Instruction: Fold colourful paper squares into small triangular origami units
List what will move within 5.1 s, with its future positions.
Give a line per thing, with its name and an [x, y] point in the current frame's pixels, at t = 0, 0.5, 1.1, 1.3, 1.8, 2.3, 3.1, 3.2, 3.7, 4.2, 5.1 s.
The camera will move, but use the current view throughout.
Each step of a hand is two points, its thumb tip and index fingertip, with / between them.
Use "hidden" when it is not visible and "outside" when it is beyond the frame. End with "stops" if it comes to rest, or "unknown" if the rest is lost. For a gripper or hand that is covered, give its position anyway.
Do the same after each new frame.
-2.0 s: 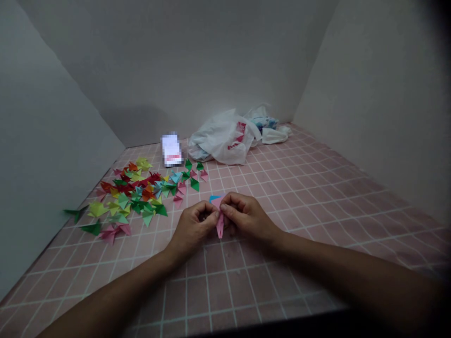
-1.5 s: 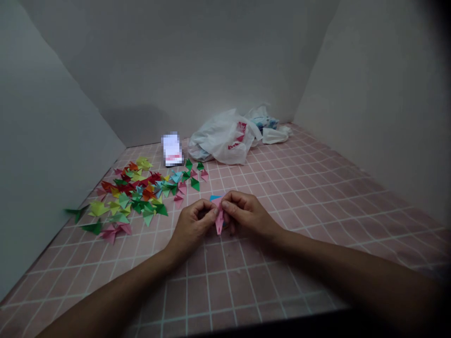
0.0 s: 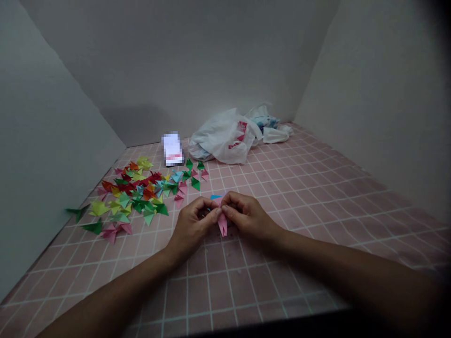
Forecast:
pink folded origami paper: [222, 221] [222, 222] [223, 223] [223, 223] [222, 221] [221, 219] [220, 220] [220, 221] [219, 220] [220, 224] [221, 207]
left hand: [221, 210]/[219, 211] [218, 209]/[217, 213] [221, 214]/[219, 215] [225, 216]/[220, 214] [224, 215]/[221, 215] [225, 213]/[220, 214] [224, 210]/[218, 215] [224, 210]/[217, 215] [224, 210]/[216, 217] [226, 216]/[218, 220] [224, 212]/[217, 202]
right hand: [221, 208]/[224, 214] [219, 209]/[223, 216] [222, 210]/[224, 218] [223, 210]/[225, 216] [222, 209]/[224, 216] [221, 208]/[224, 214] [220, 208]/[224, 213] [219, 208]/[223, 213] [220, 205]/[223, 212] [218, 210]/[224, 216] [227, 197]/[229, 203]

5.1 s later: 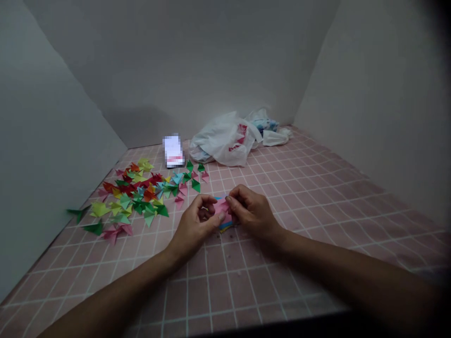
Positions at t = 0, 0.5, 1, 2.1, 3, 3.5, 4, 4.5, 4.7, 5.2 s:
left hand: [224, 213]/[217, 204] [215, 208]/[212, 204] [213, 209]/[213, 202] [215, 212]/[218, 213] [216, 211]/[216, 211] [214, 214]/[217, 218] [220, 210]/[213, 209] [217, 207]/[214, 206] [219, 208]/[215, 207] [219, 208]/[219, 203]
right hand: [227, 199]/[229, 205] [221, 206]/[225, 213] [222, 206]/[225, 214] [225, 202]/[228, 210] [217, 213]/[221, 214] [221, 208]/[223, 216] stops

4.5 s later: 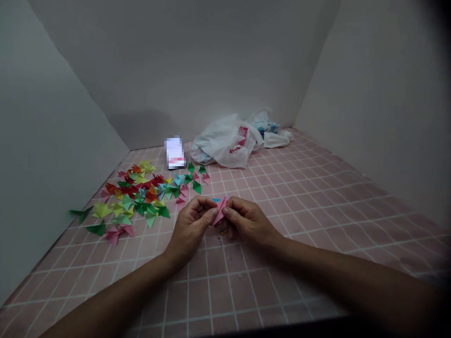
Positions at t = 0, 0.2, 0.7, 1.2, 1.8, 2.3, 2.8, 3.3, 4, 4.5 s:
left hand: [218, 209]/[216, 208] [220, 209]/[216, 209] [220, 209]/[220, 205] [222, 211]/[226, 206] [226, 213]/[224, 208] [226, 213]/[223, 219] [222, 210]/[222, 222] [226, 213]/[222, 223] [217, 208]/[215, 218] [217, 209]/[216, 219]

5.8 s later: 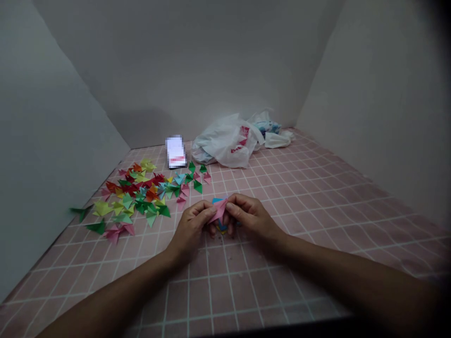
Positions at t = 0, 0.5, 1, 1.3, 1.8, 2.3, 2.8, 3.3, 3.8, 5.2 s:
left hand: [218, 209]/[215, 219] [220, 209]/[218, 221] [224, 209]/[219, 218] [220, 206]/[215, 215] [218, 204]/[213, 211] [226, 212]/[218, 220] [222, 207]/[218, 220] [224, 217]/[222, 204] [222, 209]/[220, 214] [218, 211]/[217, 213]
right hand: [224, 207]/[227, 214] [224, 203]/[228, 214] [225, 202]/[230, 212] [224, 202]/[230, 213] [225, 201]/[231, 213] [221, 211]/[227, 224] [222, 208]/[228, 222] [227, 200]/[234, 216] [222, 206]/[224, 211] [224, 212]/[223, 211]

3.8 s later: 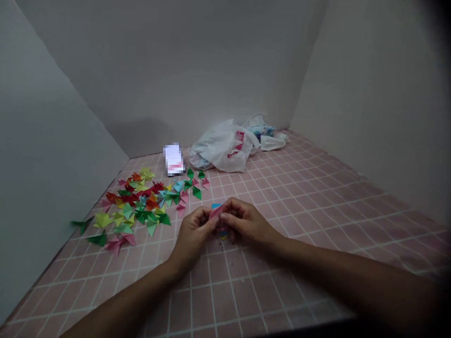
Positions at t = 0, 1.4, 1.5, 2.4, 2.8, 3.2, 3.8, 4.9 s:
left hand: [221, 215]/[219, 220] [217, 218]/[216, 219] [213, 218]/[214, 221] [211, 222]/[212, 232] [213, 221]/[215, 223] [218, 220]/[217, 219] [217, 214]/[220, 218] [218, 218]/[222, 215]

